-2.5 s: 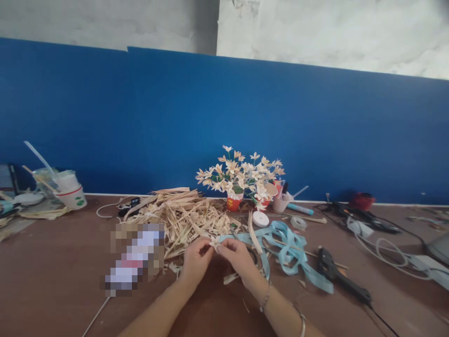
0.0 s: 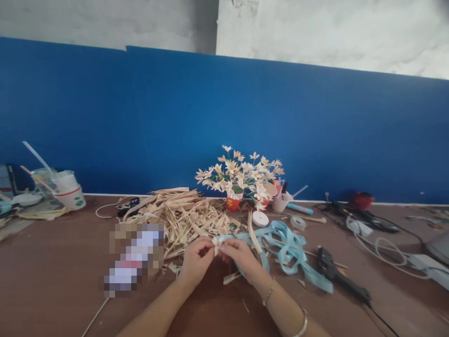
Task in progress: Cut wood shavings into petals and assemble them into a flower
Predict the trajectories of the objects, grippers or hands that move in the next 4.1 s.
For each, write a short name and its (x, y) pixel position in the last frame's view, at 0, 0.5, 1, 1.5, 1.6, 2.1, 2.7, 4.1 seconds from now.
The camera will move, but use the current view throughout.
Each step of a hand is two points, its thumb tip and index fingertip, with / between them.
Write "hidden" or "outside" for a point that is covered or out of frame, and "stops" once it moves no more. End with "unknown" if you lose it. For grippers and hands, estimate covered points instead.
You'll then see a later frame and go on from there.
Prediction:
small wood-shaving flower: (217, 243) (220, 236) (245, 222) hidden hidden hidden hidden hidden
pale wood shaving strip: hidden hidden hidden hidden hidden hidden (210, 225) (216, 251)
left hand: (213, 248)/(217, 252) (212, 242)/(212, 235) (206, 235)/(206, 238) (206, 236)/(205, 238) (205, 235)/(205, 238) (189, 231)/(196, 230) (207, 235)/(208, 238) (226, 255)/(227, 255)
right hand: (220, 248)/(222, 257) (226, 237)/(226, 242) (251, 220)/(248, 226) (272, 220)/(268, 223) (270, 219)/(266, 222) (234, 233)/(233, 234) (220, 230)/(218, 233) (230, 241)/(226, 243)

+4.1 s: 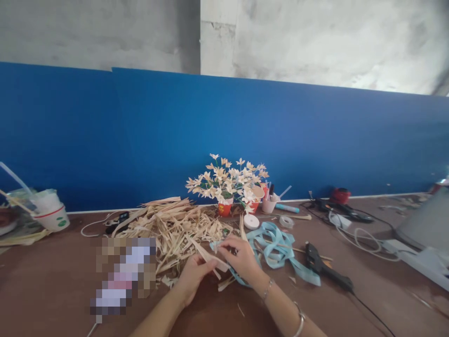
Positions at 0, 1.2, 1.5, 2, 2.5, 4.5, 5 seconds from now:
pale wood shaving strip: (209, 257) (194, 247) (198, 252) (206, 251) (194, 245) hidden (192, 244)
black-handled scissors: hidden (237, 254) (229, 251) (227, 251) (224, 253) (217, 266) (217, 267)
left hand: (219, 260)/(220, 260) (205, 247)/(205, 247) (207, 252)/(207, 253) (215, 256)/(213, 246) (203, 243)/(204, 246) unknown
right hand: (222, 246)/(219, 249) (244, 258)/(235, 247) (227, 258)/(225, 247) (219, 250)/(227, 238) (222, 252)/(223, 239) (214, 272)/(214, 269) (212, 272)/(213, 268)

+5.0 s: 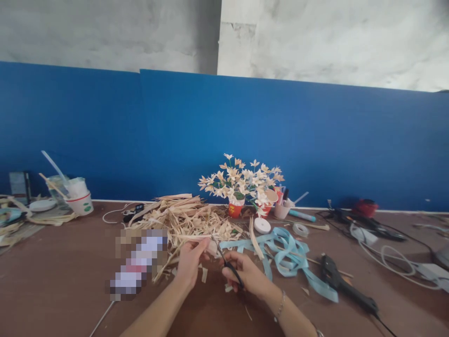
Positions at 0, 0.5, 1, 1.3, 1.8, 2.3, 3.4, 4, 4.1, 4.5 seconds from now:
black-handled scissors: (229, 265) (229, 265) (229, 265) (229, 265) (229, 265) (229, 267) (230, 273) (232, 277) stops
right hand: (221, 271)/(222, 267) (222, 271)/(223, 268) (223, 271)/(223, 267) (223, 271)/(223, 268) (224, 272)/(224, 269) (224, 274)/(225, 273) (227, 286)/(226, 282) (227, 290)/(227, 285) stops

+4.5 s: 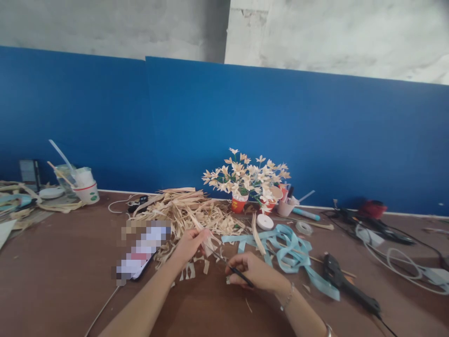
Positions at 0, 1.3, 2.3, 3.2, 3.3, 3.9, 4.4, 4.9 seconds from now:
pale wood shaving strip: (203, 235) (202, 233) (200, 230) (205, 231) (205, 231) (204, 231) (198, 230) (198, 228)
left hand: (209, 230)/(211, 239) (205, 226)/(208, 236) (208, 228)/(204, 238) (211, 233)/(210, 239) (211, 232)/(210, 239) (212, 233)/(210, 239) (205, 226)/(203, 236) (204, 225)/(203, 236)
right hand: (228, 282)/(227, 277) (224, 274)/(224, 266) (231, 276)/(229, 273) (231, 277)/(227, 273) (230, 277)/(227, 273) (229, 279)/(228, 275) (233, 283)/(231, 279) (234, 286)/(237, 289)

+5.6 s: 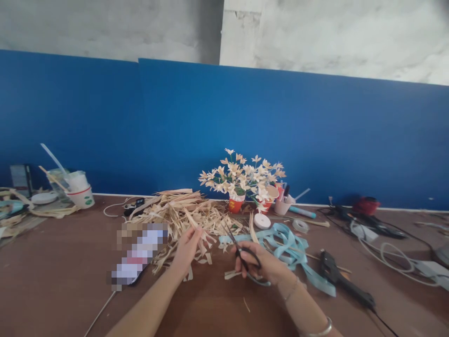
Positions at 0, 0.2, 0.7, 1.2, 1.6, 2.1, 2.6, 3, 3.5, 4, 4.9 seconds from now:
pale wood shaving strip: (197, 229) (216, 253) (207, 241) (216, 242) (214, 242) (202, 232) (203, 232) (203, 233) (203, 233) (203, 234) (204, 237)
black-handled scissors: (240, 253) (242, 245) (249, 237) (238, 247) (238, 244) (231, 259) (231, 259) (231, 259) (231, 261) (232, 262) (234, 269)
left hand: (204, 228)/(208, 234) (221, 249)/(228, 250) (212, 235)/(212, 245) (226, 248)/(224, 250) (221, 239)/(220, 246) (205, 228)/(205, 236) (208, 229)/(208, 237) (207, 228)/(207, 236) (207, 228)/(206, 234) (208, 229)/(207, 235) (211, 237)/(206, 244)
right hand: (240, 254)/(234, 254) (246, 249)/(233, 249) (243, 242)/(241, 232) (226, 251)/(231, 240) (228, 247)/(233, 237) (225, 267)/(226, 262) (224, 267)/(226, 263) (223, 266)/(227, 263) (224, 269)/(227, 266) (224, 272)/(228, 269) (229, 282)/(230, 277)

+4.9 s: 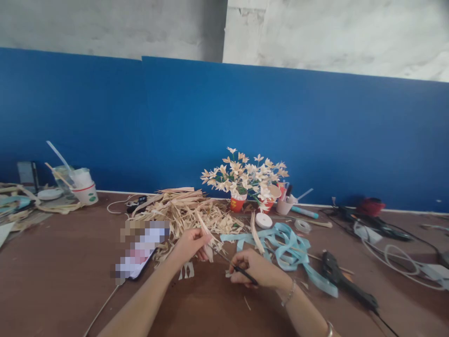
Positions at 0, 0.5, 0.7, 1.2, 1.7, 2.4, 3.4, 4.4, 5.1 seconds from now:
left hand: (213, 236)/(208, 242) (208, 228)/(204, 236) (208, 228)/(204, 238) (210, 229)/(205, 238) (208, 228)/(206, 236) (207, 227)/(204, 238) (208, 229)/(208, 236) (213, 233)/(208, 242) (217, 239)/(214, 247)

